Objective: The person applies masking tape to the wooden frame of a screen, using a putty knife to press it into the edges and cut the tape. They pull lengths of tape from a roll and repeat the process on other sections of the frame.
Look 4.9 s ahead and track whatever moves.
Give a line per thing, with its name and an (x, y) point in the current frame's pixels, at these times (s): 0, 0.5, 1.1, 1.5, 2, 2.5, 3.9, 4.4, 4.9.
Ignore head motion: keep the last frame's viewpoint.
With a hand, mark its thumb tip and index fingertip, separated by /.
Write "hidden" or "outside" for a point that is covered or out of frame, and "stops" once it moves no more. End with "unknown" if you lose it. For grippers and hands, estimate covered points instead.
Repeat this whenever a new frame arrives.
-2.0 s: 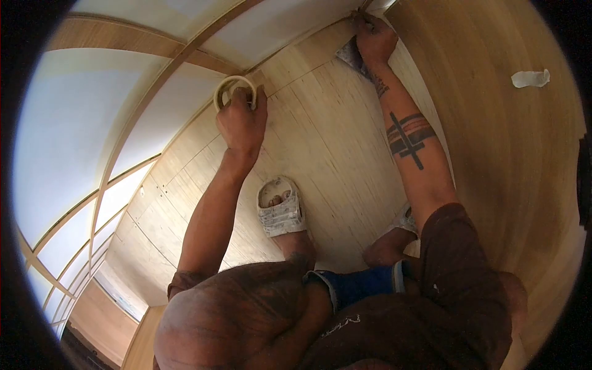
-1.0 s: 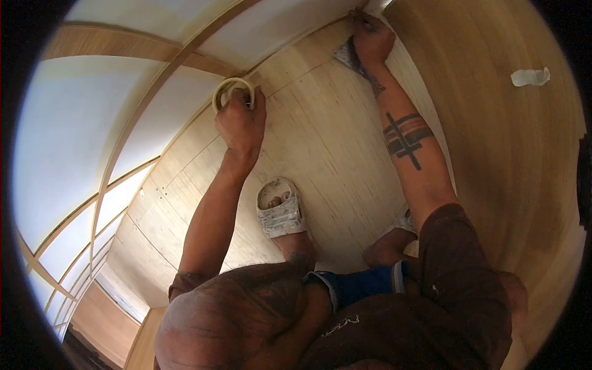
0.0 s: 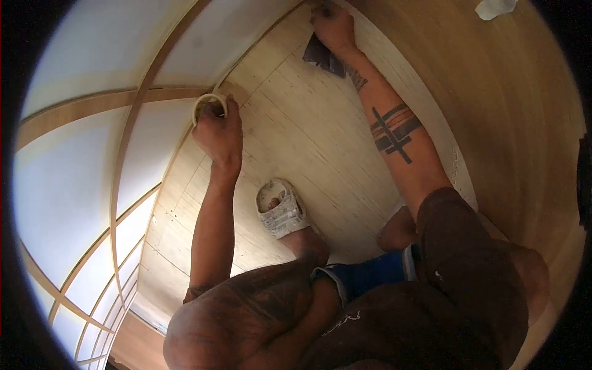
roll of masking tape: (210, 109) (209, 109) (213, 111) (211, 110) (213, 110) (239, 124) (282, 131) (288, 129) (288, 132)
metal putty knife: (323, 55) (316, 56) (311, 65) (310, 58) (310, 65) (300, 94) (302, 183) (309, 198) (308, 199)
left hand: (233, 92)/(221, 106) (231, 93)/(223, 106) (234, 95)/(226, 111) (233, 94)/(223, 112) (235, 93)/(227, 110) (261, 113)/(250, 121) (301, 2)/(318, 1) (308, 7)/outside (307, 11)/outside
right hand: (311, 8)/outside (305, 6)/outside (298, 14)/(298, 5) (286, 15)/(278, 12) (290, 19)/(280, 21) (284, 38)/(280, 31) (291, 113)/(271, 128) (304, 118)/(278, 134) (301, 121)/(281, 136)

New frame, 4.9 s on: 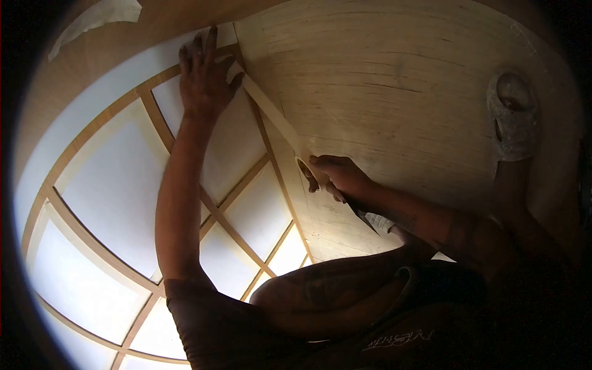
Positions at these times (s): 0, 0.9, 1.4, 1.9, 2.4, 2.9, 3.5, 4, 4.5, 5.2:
roll of masking tape: (310, 171) (297, 173) (297, 171) stops
metal putty knife: (360, 214) (332, 202) (331, 201) (330, 193) (331, 191) (330, 190) (334, 192) (330, 189) stops
left hand: (238, 71)/(231, 54) (236, 76)/(234, 54) (238, 75)/(235, 55) (240, 81)/(232, 55) (241, 88)/(227, 58) (248, 102)/(238, 66) (252, 102)/(238, 65) stops
right hand: (312, 156)/(309, 176) (293, 158)/(291, 176) (292, 157)/(291, 172) (291, 156)/(290, 172) (291, 155)/(290, 170) (289, 156)/(288, 172) (294, 154)/(295, 174) (289, 155)/(289, 171) stops

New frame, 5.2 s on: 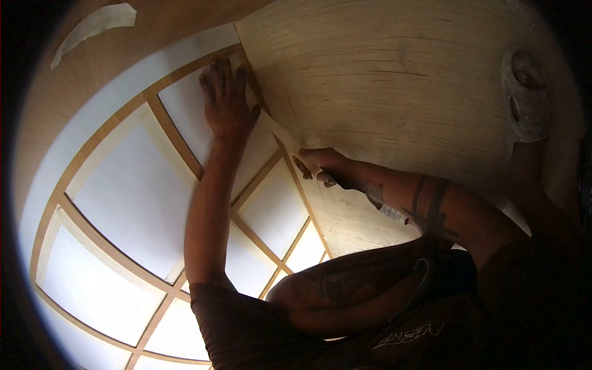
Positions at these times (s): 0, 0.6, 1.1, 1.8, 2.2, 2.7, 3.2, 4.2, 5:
metal putty knife: (340, 180) (337, 179) (332, 173) (326, 176) (330, 175) (329, 177) (326, 174) (327, 177) (324, 186)
left hand: (257, 104)/(242, 67) (256, 103)/(243, 67) (261, 124)/(255, 87) (261, 121)/(247, 88) (265, 122)/(249, 88) (266, 124)/(250, 88) (266, 125)/(252, 89) (269, 129)/(256, 93) (271, 137)/(258, 100)
right hand: (299, 149)/(301, 166) (298, 149)/(299, 166) (294, 144)/(295, 159) (291, 153)/(293, 164) (294, 149)/(295, 162) (291, 148)/(293, 163) stops

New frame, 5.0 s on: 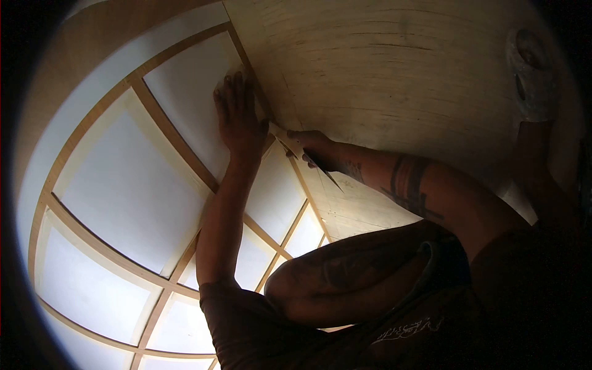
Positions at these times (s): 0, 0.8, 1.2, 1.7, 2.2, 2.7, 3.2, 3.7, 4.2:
roll of masking tape: (291, 146) (287, 145) (288, 142) (285, 147) (286, 145) (282, 146) stops
metal putty knife: (322, 166) (321, 163) (325, 165) (318, 151) (283, 77) (333, 64) (303, 79) (213, 205) (210, 211)
left hand: (264, 117)/(249, 78) (267, 122)/(251, 84) (264, 111)/(249, 85) (305, 157)/(292, 150) (304, 152)/(294, 149) (298, 148)/(293, 146) (294, 142)/(290, 140) stops
right hand: (287, 129)/(285, 144) (279, 125)/(278, 140) (291, 130)/(290, 134) (289, 135)/(293, 139) (253, 111)/(268, 76) (284, 89)/(317, 57) (262, 95)/(282, 72) (283, 322)/(287, 296) (264, 302)/(270, 295)

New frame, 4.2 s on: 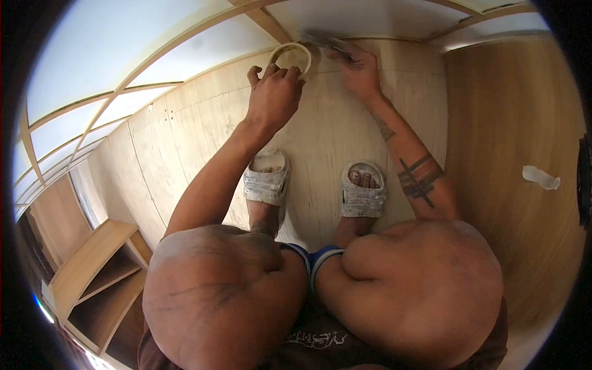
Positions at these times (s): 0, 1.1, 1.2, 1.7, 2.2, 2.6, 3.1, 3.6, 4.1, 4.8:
roll of masking tape: (290, 61) (291, 62) (291, 61) (289, 61) (290, 62) (291, 62) (292, 61) (276, 103) (224, 149) (377, 89)
metal putty knife: (327, 43) (411, 66) (375, 62) (335, 51) (324, 52) (320, 61) (314, 56) (325, 47) (438, 56) (425, 141)
left hand: (298, 81)/(294, 74) (298, 81)/(294, 73) (299, 82)/(297, 73) (295, 82)/(293, 74) (295, 83)/(294, 74) (298, 83)/(296, 73) (291, 76)/(290, 66) (266, 128)/(266, 122) (194, 174)/(208, 169) (366, 109)/(377, 108)
right hand: (364, 272)/(366, 265) (376, 203)/(370, 194) (364, 122)/(358, 114) (330, 122)/(326, 110) (326, 59)/(327, 48) (319, 61)/(319, 45) (318, 65)/(316, 48) (331, 58)/(329, 42) (435, 60)/(437, 54) (454, 113)/(431, 108)

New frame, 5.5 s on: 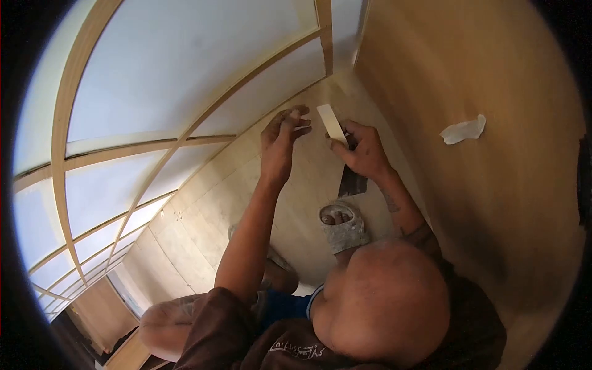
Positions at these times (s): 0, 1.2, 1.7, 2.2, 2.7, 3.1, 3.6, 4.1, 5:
roll of masking tape: (334, 129) (327, 98) (330, 79) stops
metal putty knife: (352, 179) (345, 147) (345, 124) (342, 119) stops
left hand: (293, 110)/(303, 109) (310, 75)/(306, 75) (319, 56)/(316, 52) (317, 56)/(308, 52) (317, 52)/(310, 50) (316, 52)/(311, 48) (315, 48)/(311, 44) (316, 46)/(311, 43) (319, 44)/(310, 45)
right hand: (332, 138)/(331, 132) (325, 93)/(333, 96) (326, 65)/(334, 74) (322, 62)/(329, 69) (322, 59)/(327, 65) stops

